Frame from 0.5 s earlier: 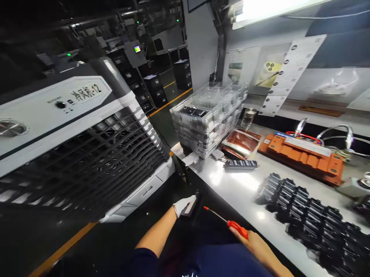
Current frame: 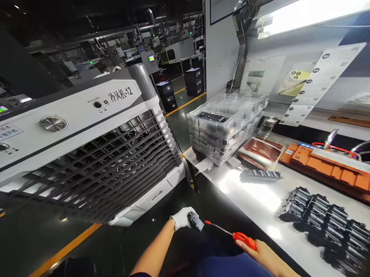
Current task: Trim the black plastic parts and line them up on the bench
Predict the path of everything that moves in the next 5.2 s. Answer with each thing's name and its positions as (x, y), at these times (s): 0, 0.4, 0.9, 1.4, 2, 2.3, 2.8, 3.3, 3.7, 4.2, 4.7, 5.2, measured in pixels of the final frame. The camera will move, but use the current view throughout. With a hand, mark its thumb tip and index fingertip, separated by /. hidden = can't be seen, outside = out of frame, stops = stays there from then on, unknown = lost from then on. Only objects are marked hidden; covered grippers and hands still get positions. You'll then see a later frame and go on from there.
red air blow gun: (243, 239) (239, 243) (242, 247) (254, 238) (280, 261) (322, 274) outside outside (297, 265) (255, 237) (246, 234) (242, 242)
black plastic part: (195, 222) (196, 206) (209, 206) (211, 216) (220, 212) (236, 220) (270, 194) (283, 194) stops
black plastic part: (260, 175) (260, 175) (260, 175) (260, 175) (260, 175) (260, 175) (260, 175) (264, 190) (229, 212) (198, 205) (198, 203) (198, 200)
left hand: (197, 214)/(196, 216) (198, 197)/(198, 197) (212, 197)/(210, 196) (217, 210)/(217, 207) (230, 205)/(228, 204) (252, 218)/(248, 215) (284, 199)/(277, 189) (269, 198)/(262, 184) (240, 219)/(236, 211) (200, 205)/(200, 207) unknown
right hand: (236, 240)/(250, 258) (232, 244)/(249, 266) (234, 242)/(247, 263) (247, 233)/(256, 251) (273, 259)/outside (310, 265)/outside outside outside (290, 266)/outside (248, 238)/(263, 258) (239, 234)/(256, 254) (235, 243)/(255, 263)

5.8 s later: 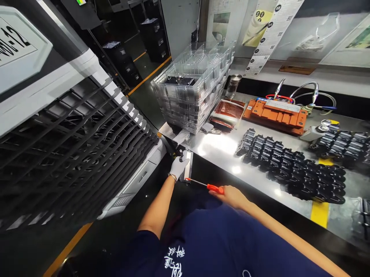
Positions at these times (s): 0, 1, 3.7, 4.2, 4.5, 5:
red air blow gun: (214, 189) (224, 179) hidden (171, 141) stops
black plastic part: (185, 165) (190, 172) (239, 144) stops
left hand: (188, 160)/(185, 160) (194, 170)/(191, 166) unknown
right hand: (210, 191)/(221, 200) (219, 180)/(226, 188) (255, 173)/(257, 179) (275, 161)/(272, 167) (300, 166)/(298, 170) (327, 175)/(337, 179)

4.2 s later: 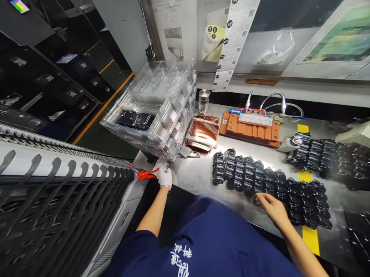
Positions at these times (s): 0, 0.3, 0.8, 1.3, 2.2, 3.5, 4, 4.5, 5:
black plastic part: (230, 168) (230, 168) (230, 168) (237, 168) (263, 169) (290, 195) (290, 195) (228, 171) (280, 168)
black plastic part: (218, 168) (218, 168) (218, 168) (225, 164) (247, 152) (276, 190) (276, 190) (219, 164) (264, 152)
pair of black plastic parts: (317, 204) (317, 204) (312, 203) (312, 200) outside outside (365, 182) outside outside
left hand: (169, 169)/(165, 168) (173, 169)/(169, 167) (192, 164)/(189, 163) unknown
right hand: (255, 195)/(253, 197) (280, 195)/(278, 197) (307, 198)/(316, 198) (303, 200)/(314, 200) outside (363, 210)/outside (352, 207)/outside outside outside

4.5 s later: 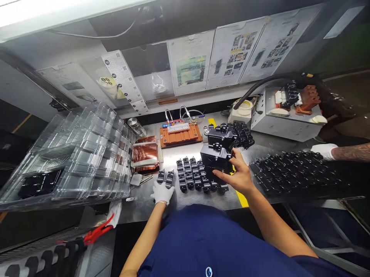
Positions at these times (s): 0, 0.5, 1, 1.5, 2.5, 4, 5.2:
black plastic part: (169, 179) (176, 165) (179, 167) (177, 169) (170, 176) hidden hidden
black plastic part: (161, 178) (163, 159) (166, 156) (164, 159) (161, 176) hidden hidden
pair of black plastic parts: (219, 151) (220, 151) (212, 154) (212, 156) (232, 172) hidden hidden
left hand: (172, 186)/(167, 185) (177, 174)/(173, 169) (181, 176)/(174, 166) (180, 178)/(174, 170) (174, 185)/(170, 184) (116, 208)/(118, 206) (101, 229)/(110, 236)
right hand: (213, 169)/(217, 160) (216, 171)/(218, 161) (209, 174)/(211, 166) (210, 175)/(212, 167) (224, 174)/(230, 172) (126, 200)/(128, 196) (106, 248)/(111, 236)

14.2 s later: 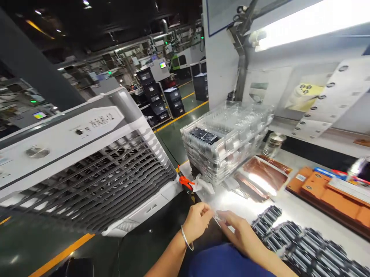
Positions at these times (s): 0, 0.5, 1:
small shiny wrapper: (216, 218) (222, 212) hidden
left hand: (213, 211)/(214, 214) (224, 206)/(221, 210) (216, 196)/(218, 199)
right hand: (218, 220)/(212, 217) (223, 212)/(219, 211) (244, 221)/(241, 215)

